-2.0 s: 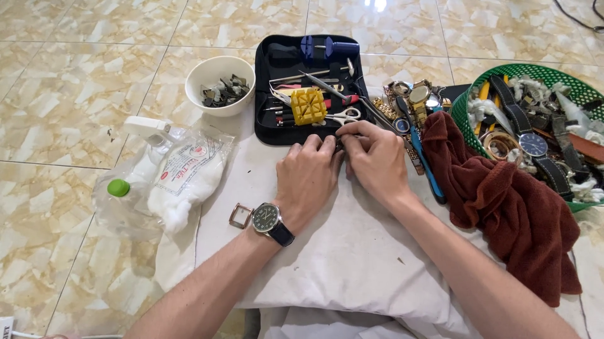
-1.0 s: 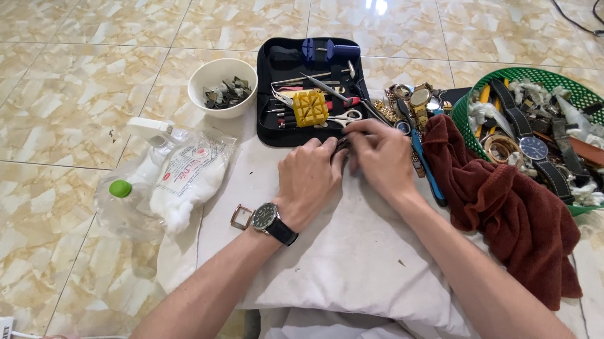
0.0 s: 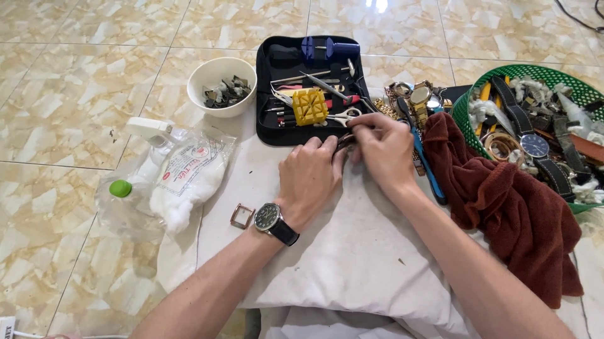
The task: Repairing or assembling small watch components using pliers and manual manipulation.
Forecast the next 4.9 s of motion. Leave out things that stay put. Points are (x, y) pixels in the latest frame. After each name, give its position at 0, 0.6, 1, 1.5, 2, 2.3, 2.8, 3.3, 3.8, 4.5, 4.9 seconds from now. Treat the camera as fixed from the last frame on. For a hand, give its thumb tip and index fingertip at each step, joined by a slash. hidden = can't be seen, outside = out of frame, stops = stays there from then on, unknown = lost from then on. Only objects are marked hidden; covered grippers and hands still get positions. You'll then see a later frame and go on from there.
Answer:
small dark sandpaper piece: hidden hidden (341, 139) (348, 133) (356, 128) hidden hidden hidden hidden hidden hidden
right hand: (355, 132)/(344, 125) (351, 134)/(339, 129) (345, 140)/(333, 134) (359, 133)/(347, 130) (361, 132)/(351, 126) (356, 132)/(343, 127) (353, 133)/(342, 129) (353, 135)/(342, 128) (350, 135)/(339, 129) (352, 133)/(341, 127) (356, 133)/(344, 126)

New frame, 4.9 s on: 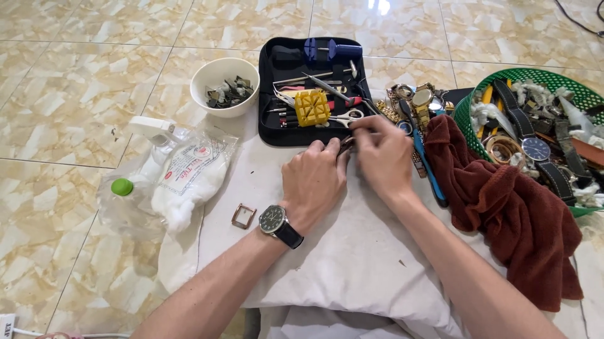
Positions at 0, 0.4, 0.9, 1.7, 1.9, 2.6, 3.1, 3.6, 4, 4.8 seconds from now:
small dark sandpaper piece: hidden hidden (345, 139) (356, 133) (358, 131) (357, 131) (355, 131) hidden hidden (346, 137)

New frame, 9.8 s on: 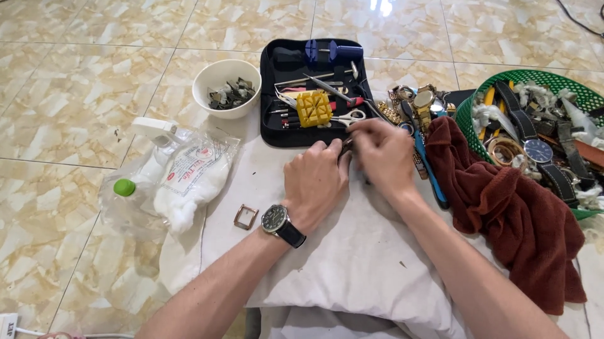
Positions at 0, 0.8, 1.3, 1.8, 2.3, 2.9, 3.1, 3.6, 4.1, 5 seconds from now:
red-handled pliers: (344, 148) (345, 148) (334, 149) (334, 145) (309, 168) (312, 176) (309, 176) (325, 159) (324, 155) (308, 161)
metal watch buckle: (349, 141) (356, 142) (350, 140) (346, 139) (350, 157) (355, 157) (356, 157) (360, 158) (357, 157) hidden
left hand: (347, 156)/(337, 144) (347, 156)/(337, 149) (340, 154)/(338, 148) (336, 151)/(337, 148) (337, 157)/(336, 167) (331, 167)/(322, 164) (335, 178)/(323, 171) (322, 180)/(323, 159) (311, 169)/(319, 163) (312, 168)/(316, 172)
right hand: (358, 137)/(348, 130) (372, 132)/(360, 127) (369, 127)/(363, 120) (368, 150)/(367, 116) (335, 159)/(334, 151) (333, 158)/(333, 158) (334, 157)/(334, 157) (368, 171)/(358, 134) (365, 165)/(358, 133) (332, 159)/(332, 150)

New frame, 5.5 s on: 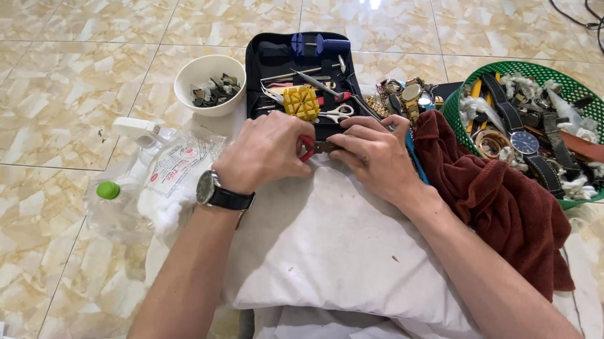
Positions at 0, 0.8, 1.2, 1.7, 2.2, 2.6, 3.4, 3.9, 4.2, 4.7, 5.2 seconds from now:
small dark sandpaper piece: hidden hidden (373, 133) (375, 138) (374, 141) (374, 142) (375, 136) (364, 122) (343, 135) (345, 130) (355, 123)
left hand: (308, 168)/(305, 153) (328, 152)/(320, 141) (317, 151)/(306, 138) (315, 151)/(304, 139) (316, 153)/(304, 140) (318, 154)/(305, 137) (328, 158)/(307, 145) (330, 155)/(312, 143) (331, 155)/(314, 140) stops
right hand: (329, 152)/(329, 142) (334, 153)/(334, 145) (366, 143)/(359, 117) (357, 143)/(355, 134) (355, 148)/(350, 137) (354, 148)/(351, 136) (363, 134)/(369, 129) (366, 128)/(358, 117) (350, 138)/(341, 132) (352, 133)/(343, 125) (364, 126)/(354, 118)

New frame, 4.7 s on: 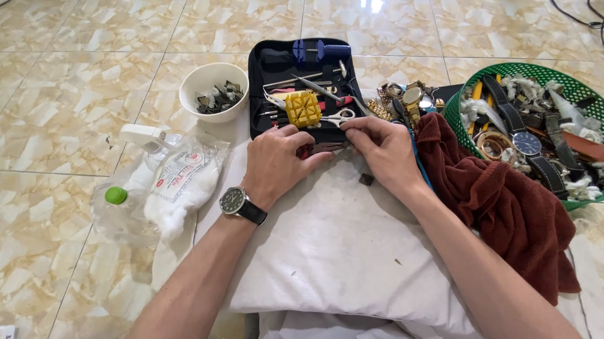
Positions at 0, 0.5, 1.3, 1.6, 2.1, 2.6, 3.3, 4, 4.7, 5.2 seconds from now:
red-handled pliers: (314, 149) (314, 145) (310, 154) (310, 156) (312, 164) (314, 167) stops
metal watch buckle: (344, 145) (350, 139) (344, 149) (342, 152) (344, 161) (343, 163) (343, 164) (343, 164) (341, 164) (346, 164)
small dark sandpaper piece: (344, 132) (354, 125) (348, 135) (344, 139) (353, 149) (350, 149) (345, 148) (343, 149) (341, 156) (350, 148)
left hand: (329, 155)/(314, 142) (329, 153)/(312, 139) (327, 160)/(310, 153) (328, 163)/(310, 155) (332, 169)/(313, 161) (331, 174)/(314, 162) stops
right hand: (351, 135)/(342, 127) (363, 128)/(352, 121) (355, 139)/(344, 129) (351, 143)/(340, 135) (364, 148)/(352, 140) (352, 152)/(345, 144) (352, 151)/(341, 145) (349, 151)/(338, 147) (346, 159)/(335, 154) (352, 150)/(342, 145)

